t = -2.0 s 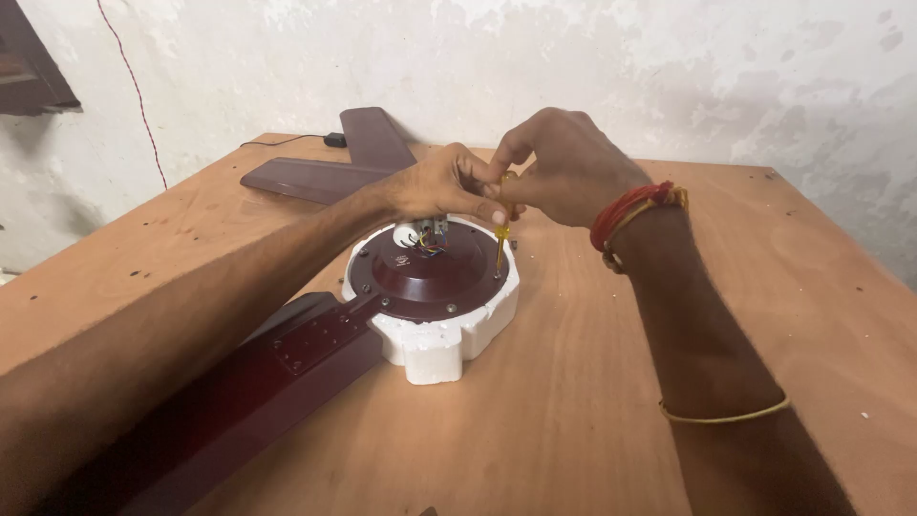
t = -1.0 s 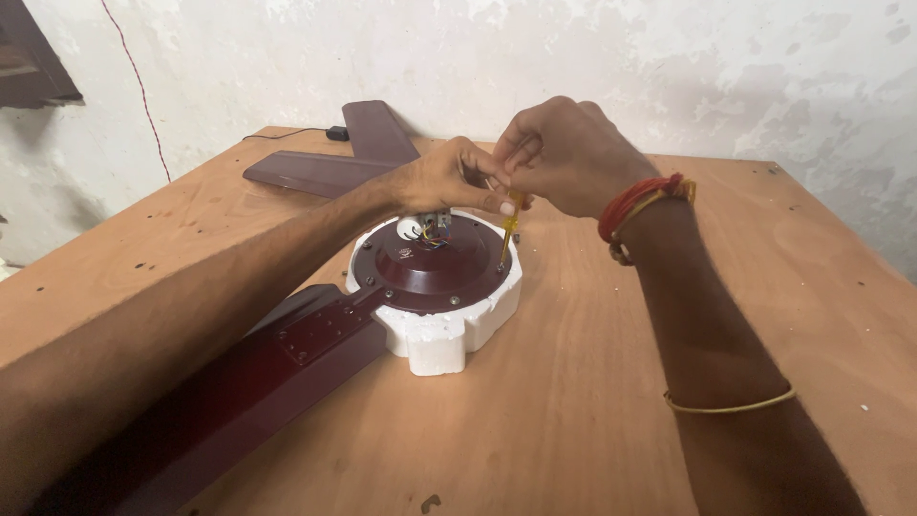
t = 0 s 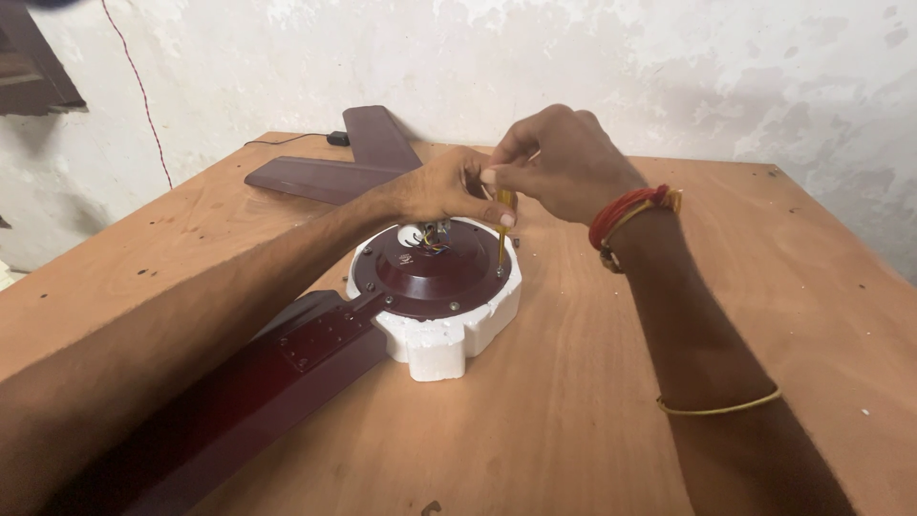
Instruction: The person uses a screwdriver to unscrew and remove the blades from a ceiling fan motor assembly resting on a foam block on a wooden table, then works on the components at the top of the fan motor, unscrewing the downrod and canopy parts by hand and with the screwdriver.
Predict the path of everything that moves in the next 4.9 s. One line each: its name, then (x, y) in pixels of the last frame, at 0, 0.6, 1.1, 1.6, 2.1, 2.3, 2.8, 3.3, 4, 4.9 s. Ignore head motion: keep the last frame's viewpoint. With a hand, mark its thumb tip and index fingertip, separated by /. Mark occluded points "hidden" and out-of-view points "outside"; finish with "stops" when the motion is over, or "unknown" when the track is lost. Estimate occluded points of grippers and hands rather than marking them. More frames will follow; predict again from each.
right hand: (489, 178)/(500, 170) (503, 171)/(503, 162) (505, 172)/(514, 167) (499, 173)/(508, 166) (514, 171)/(505, 161) (500, 173)/(504, 165) (493, 170)/(495, 166) (502, 170)/(500, 157) (497, 177)/(501, 168) (488, 186)/(498, 155)

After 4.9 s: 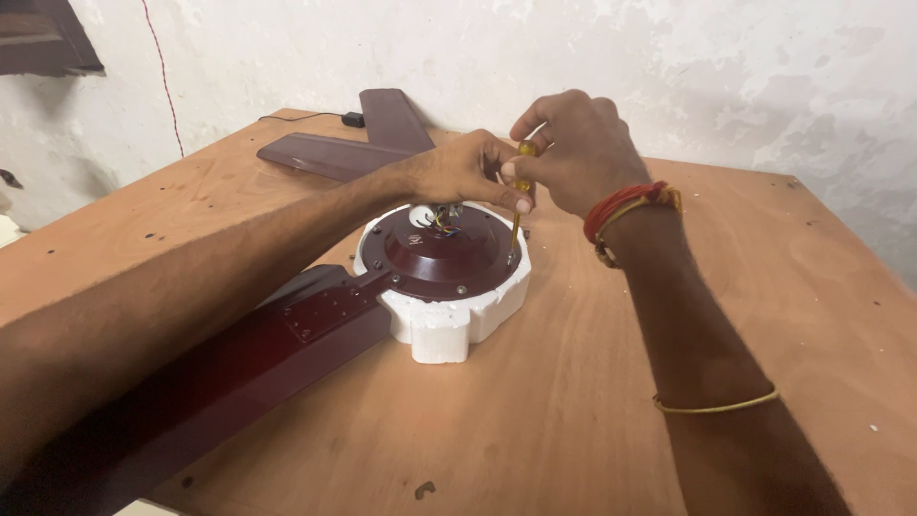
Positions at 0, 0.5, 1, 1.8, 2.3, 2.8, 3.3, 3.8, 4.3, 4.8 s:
yellow-handled screwdriver: (521, 198) (523, 193) (525, 172) (521, 145) (520, 145) (521, 146) (523, 153) (521, 154) (519, 141) (511, 165)
small metal screw: (510, 259) (507, 258) (503, 252) (507, 257) hidden hidden hidden hidden (541, 269) (541, 269)
left hand: (528, 211)/(527, 202) (526, 214)/(517, 208) (530, 178)/(531, 183) (531, 146)/(524, 165) (531, 146)/(523, 165) (531, 149)/(522, 166) (530, 151)/(532, 161) (532, 152)/(531, 162) (528, 147)/(524, 154) (510, 106)/(519, 138)
right hand: (512, 171)/(524, 141) (515, 176)/(521, 141) (522, 175)/(544, 114) (508, 256)/(516, 252) (549, 237)/(559, 245) (556, 220)/(555, 234) (535, 241)/(536, 236) (547, 252)/(547, 256) (496, 192)/(494, 195) (501, 193)/(493, 216)

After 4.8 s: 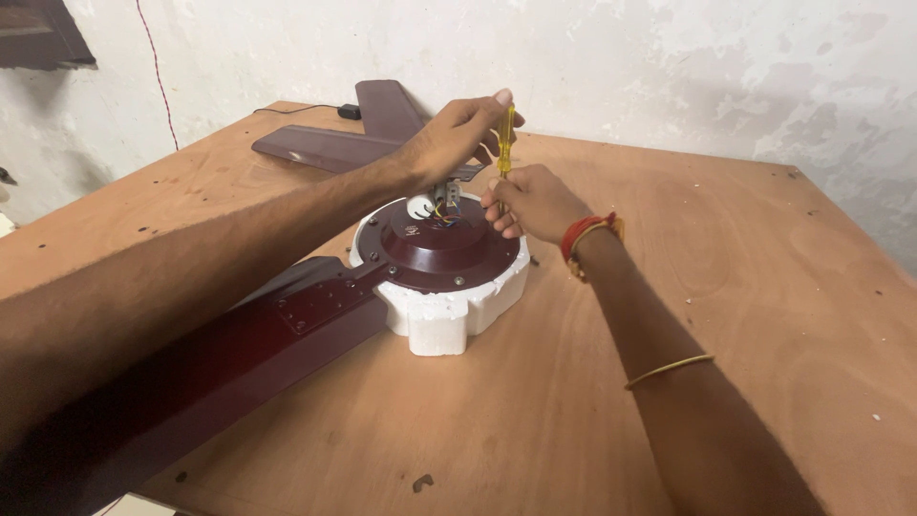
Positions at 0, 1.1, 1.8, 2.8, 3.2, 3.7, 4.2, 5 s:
yellow-handled screwdriver: (506, 155) (562, 169) (562, 184) (672, 210) (687, 224) (675, 228) (683, 239) (684, 243)
maroon fan blade: (342, 151) (356, 152) (372, 107) (637, 182) (651, 194) (647, 196) (667, 205) (690, 216)
left hand: (504, 94)/(514, 128) (346, 149)/(349, 152) (355, 105)/(364, 112) (533, 181)/(532, 189) (520, 223)/(528, 225) (522, 198)/(516, 181) (512, 162)/(513, 174) (460, 128)/(475, 133)
right hand: (496, 184)/(489, 207) (539, 179)/(527, 198) (548, 187)/(540, 190) (651, 188)/(645, 205) (666, 206)/(661, 222) (646, 204)/(653, 216) (652, 212)/(661, 225) (667, 219)/(653, 230)

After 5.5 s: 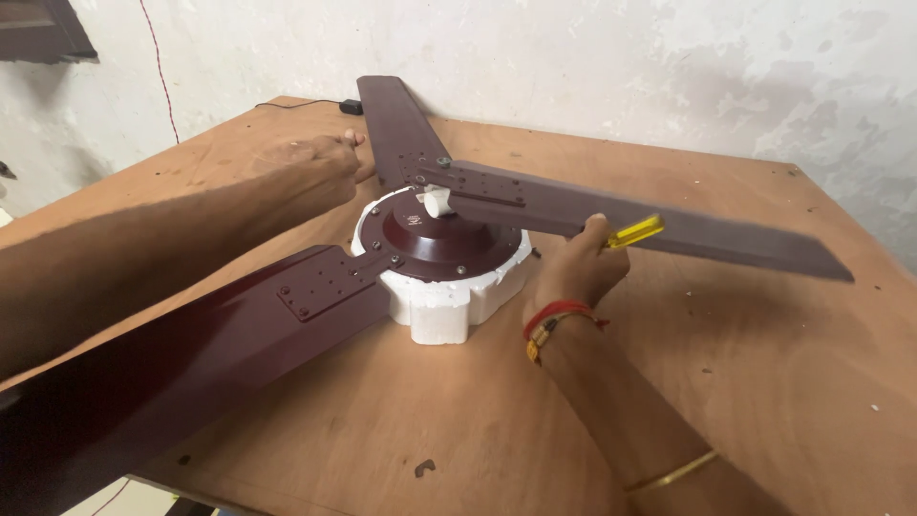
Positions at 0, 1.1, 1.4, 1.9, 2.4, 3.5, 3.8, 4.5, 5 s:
yellow-handled screwdriver: (612, 242) (533, 205) (608, 211) (643, 223) stops
maroon fan blade: (616, 219) (504, 183) (608, 179) (659, 203) (671, 201) stops
small metal screw: hidden hidden hidden (486, 126) (489, 181) (487, 201) stops
left hand: (365, 138)/(372, 150) (325, 133)/(334, 152) (346, 119)/(338, 141) (484, 114)/(484, 119) (488, 183)/(492, 182) (478, 198)/(489, 189) (478, 200)/(486, 192) stops
right hand: (598, 217)/(582, 248) (523, 181)/(504, 198) (594, 191)/(579, 199) (633, 202)/(613, 218) stops

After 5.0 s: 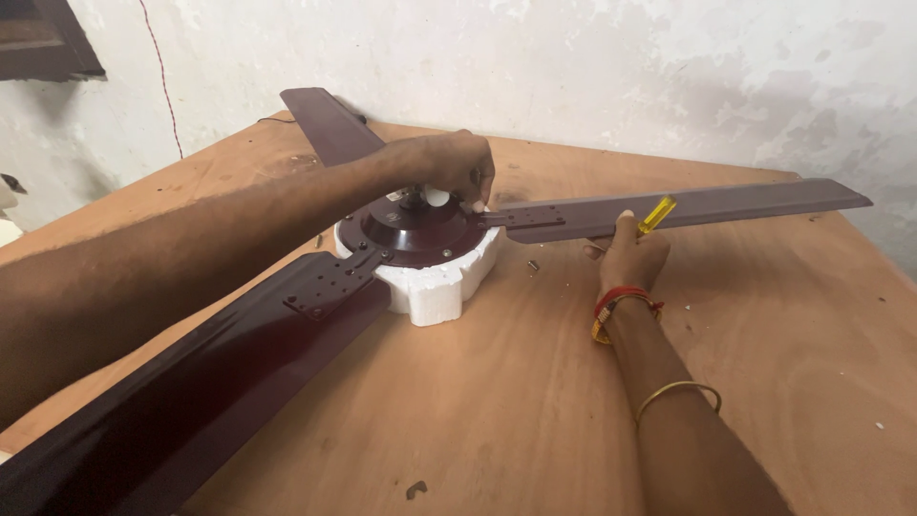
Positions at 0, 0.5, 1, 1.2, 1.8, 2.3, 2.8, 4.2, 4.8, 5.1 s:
left hand: (471, 209)/(479, 202) (464, 208)/(485, 211) (472, 202)/(464, 202) (472, 207)/(475, 201) (474, 209)/(473, 205) (470, 210)/(479, 204) (470, 216)/(482, 206) (465, 206)/(493, 192) (472, 203)/(484, 179) (468, 211)/(497, 197)

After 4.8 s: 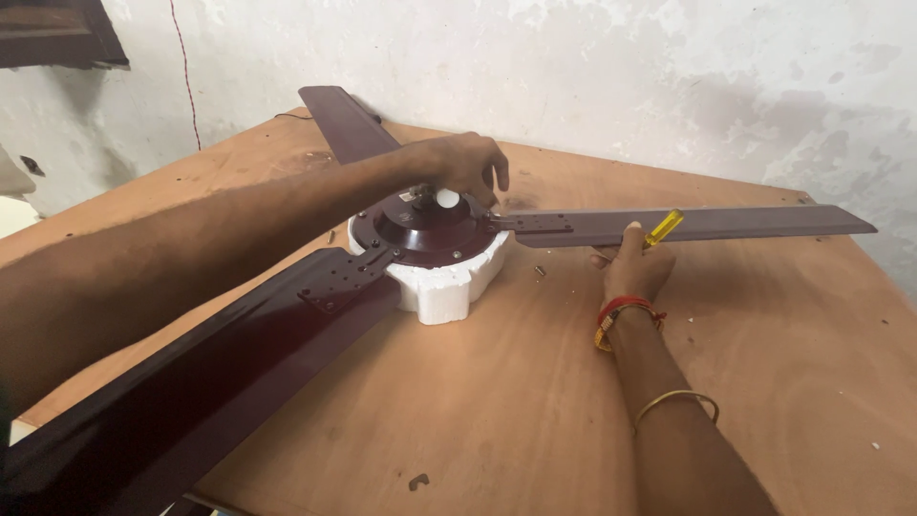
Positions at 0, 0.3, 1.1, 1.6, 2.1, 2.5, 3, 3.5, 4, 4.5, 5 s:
left hand: (485, 209)/(497, 186) (480, 216)/(510, 203) (484, 212)/(511, 199) (477, 214)/(504, 199) (483, 212)/(513, 193) (480, 214)/(512, 201) (476, 213)/(509, 194) (479, 208)/(497, 196) (479, 213)/(505, 199) stops

